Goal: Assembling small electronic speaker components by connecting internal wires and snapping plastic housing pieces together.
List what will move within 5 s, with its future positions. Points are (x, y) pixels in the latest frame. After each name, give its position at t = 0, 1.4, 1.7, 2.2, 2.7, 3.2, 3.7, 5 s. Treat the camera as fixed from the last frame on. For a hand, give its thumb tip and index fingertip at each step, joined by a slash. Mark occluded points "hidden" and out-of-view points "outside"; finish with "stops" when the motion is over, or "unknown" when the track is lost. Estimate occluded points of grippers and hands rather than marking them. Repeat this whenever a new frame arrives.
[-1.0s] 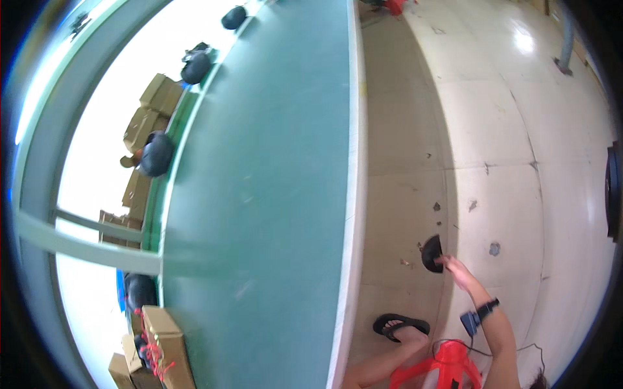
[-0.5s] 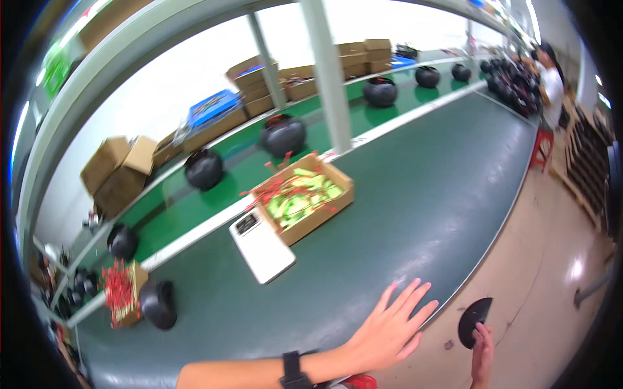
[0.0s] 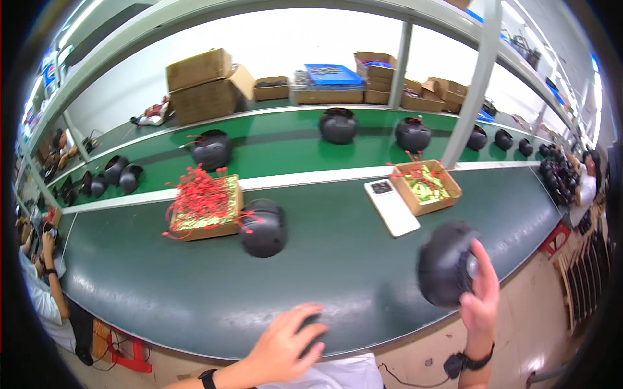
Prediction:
black plastic dome cover: (448, 265) (304, 226) (304, 226) (304, 226) hidden hidden hidden hidden
black speaker housing with red wires: hidden hidden hidden (562, 191) (562, 191) (562, 191) (545, 210) (501, 200)
round black plastic shell: hidden hidden hidden (552, 179) (552, 179) (552, 179) (552, 179) (556, 203)
left hand: (321, 348)/(326, 331) (272, 386)/(264, 377) outside (489, 330)/(501, 306) (490, 251)/(495, 228) (499, 224)/(497, 208) (530, 236)/(520, 225) (526, 221)/(520, 197)
right hand: (467, 298)/(471, 242) (402, 300)/(387, 286) (462, 316)/(447, 309) (513, 308)/(504, 301) (536, 252)/(532, 253) (567, 205)/(569, 203) (553, 208)/(553, 202) (550, 213)/(550, 204)

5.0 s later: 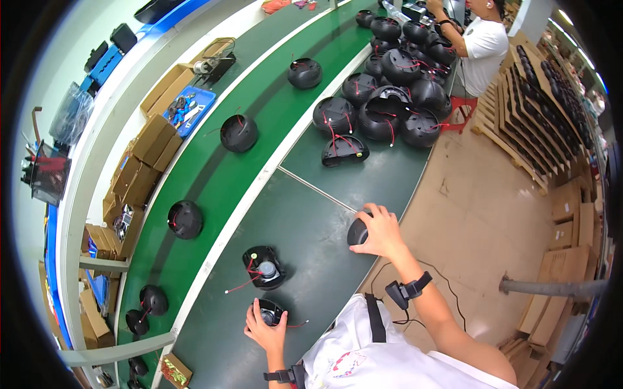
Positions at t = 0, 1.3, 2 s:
black speaker housing with red wires: (269, 313) (271, 322) (257, 321)
round black plastic shell: (362, 231) (285, 262) (263, 277)
oblong black housing with wires: (345, 152) (315, 281) (280, 298)
left hand: (287, 315)/(256, 300) (282, 300)/(260, 290) (275, 303)/(258, 291)
right hand: (357, 246)/(361, 214) (303, 265)/(303, 262) (340, 138)/(333, 122)

